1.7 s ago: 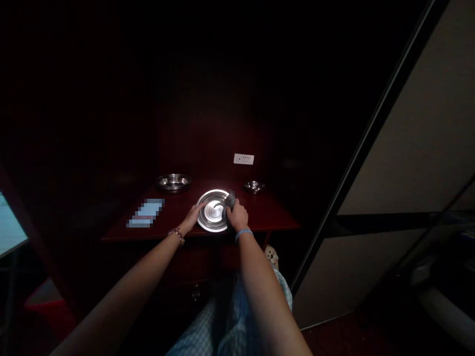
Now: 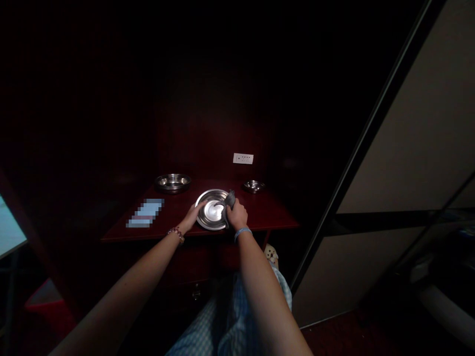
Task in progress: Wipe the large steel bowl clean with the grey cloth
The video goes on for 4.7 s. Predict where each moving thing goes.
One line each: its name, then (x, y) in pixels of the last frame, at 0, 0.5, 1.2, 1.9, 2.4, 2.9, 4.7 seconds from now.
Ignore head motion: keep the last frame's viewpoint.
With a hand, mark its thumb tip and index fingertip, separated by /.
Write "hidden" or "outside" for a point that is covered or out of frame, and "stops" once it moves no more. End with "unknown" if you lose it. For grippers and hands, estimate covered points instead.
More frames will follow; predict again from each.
shallow steel dish: (213, 210) (215, 207) (217, 202) (216, 204) (216, 200) (218, 202) hidden
right hand: (229, 206)/(233, 203) (229, 204)/(234, 202) (232, 203)/(235, 201) (231, 203)/(233, 200) (229, 204)/(231, 200) (230, 204)/(233, 200) (228, 202)/(227, 192)

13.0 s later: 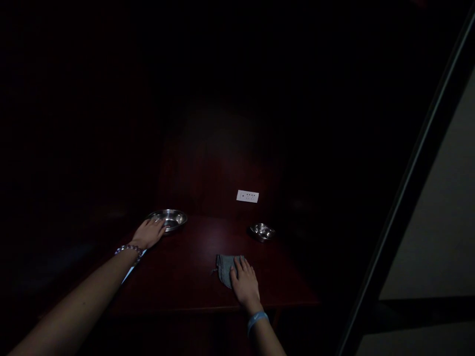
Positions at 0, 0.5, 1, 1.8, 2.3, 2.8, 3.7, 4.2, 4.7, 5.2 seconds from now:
large steel bowl: (168, 220) (171, 220) (171, 219) (192, 216) (205, 258) stops
left hand: (168, 228)/(169, 222) (170, 227)/(169, 227) (171, 222)/(171, 222) (195, 230)/(196, 228) (206, 284)/(204, 285) (205, 286)/(202, 288) (183, 273)/(180, 249) (186, 264)/(179, 246) (185, 264)/(174, 247) (177, 281)/(185, 268)
right hand: (234, 268)/(237, 259) (234, 268)/(237, 259) (234, 268)/(237, 259) (234, 269)/(237, 259) (243, 269)/(250, 262) (244, 269)/(251, 262) (239, 271)/(243, 260) (244, 278)/(249, 266) (242, 273)/(249, 264) (243, 272)/(245, 266)

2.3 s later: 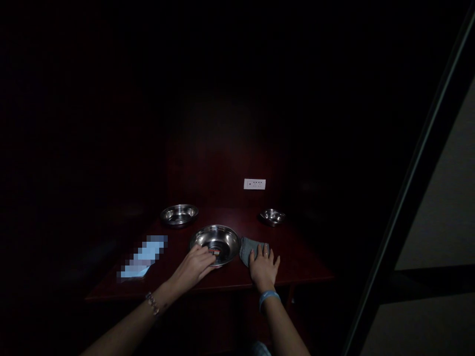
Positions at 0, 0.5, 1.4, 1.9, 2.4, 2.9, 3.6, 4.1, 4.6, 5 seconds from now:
grey cloth: (252, 251) (252, 251) (252, 251) (252, 251) (252, 251) (252, 251) (252, 251) (249, 238) (247, 218) (215, 233)
left hand: (217, 265)/(216, 267) (217, 267)/(215, 270) (196, 258)/(191, 237) (197, 250)/(190, 235) (197, 250)/(186, 236) (193, 266)/(199, 255) (196, 263)/(201, 253) (203, 245)/(203, 244) (192, 241)/(197, 234) (194, 238)/(196, 231)
right hand: (253, 251)/(260, 245) (254, 251)/(261, 245) (250, 253)/(253, 244) (255, 259)/(259, 248) (253, 255)/(259, 246) (253, 254)/(255, 249) (242, 250)/(254, 242) (253, 239)/(254, 240) (250, 218)/(247, 216) (220, 236)/(217, 226)

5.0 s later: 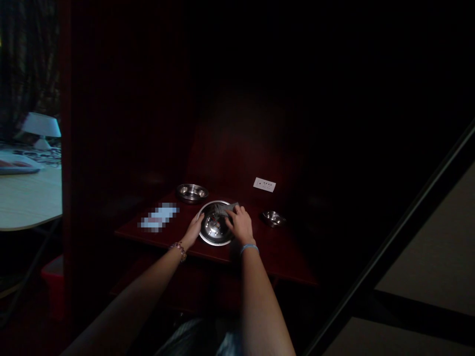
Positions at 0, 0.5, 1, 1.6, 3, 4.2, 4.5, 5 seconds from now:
grey cloth: (226, 211) (230, 220) (224, 224) (219, 227) (224, 229) (218, 228) (223, 225) (226, 224)
left hand: (204, 213)/(206, 209) (208, 214)/(212, 215) (206, 213)/(210, 216) (208, 214)/(211, 215) (210, 216)/(213, 219) (213, 219)/(213, 214) (215, 219)/(217, 218) (216, 221)/(218, 220)
right hand: (227, 217)/(226, 209) (231, 230)/(224, 223) (218, 235)/(219, 225) (211, 236)/(209, 227) (223, 231)/(227, 231) (217, 237)/(215, 228) (217, 237)/(216, 225) (215, 237)/(217, 221)

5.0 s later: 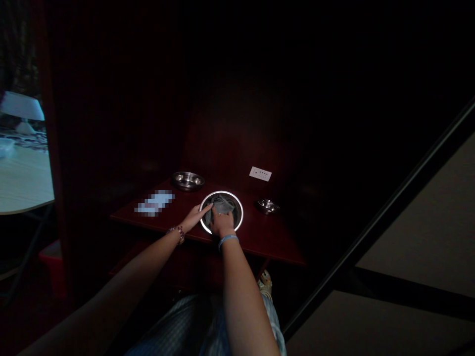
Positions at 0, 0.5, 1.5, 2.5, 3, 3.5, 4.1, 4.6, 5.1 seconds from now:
grey cloth: (222, 209) (225, 206) (219, 216) (211, 218) (210, 217) (211, 214) (222, 204) (221, 209) (215, 213)
right hand: (211, 222)/(213, 207) (217, 217)/(224, 201) (223, 217)/(224, 219) (213, 220)/(214, 222) (207, 219)/(207, 216) (206, 217)/(207, 207) (221, 215)/(224, 203) (220, 216)/(222, 218) (211, 221)/(212, 219)

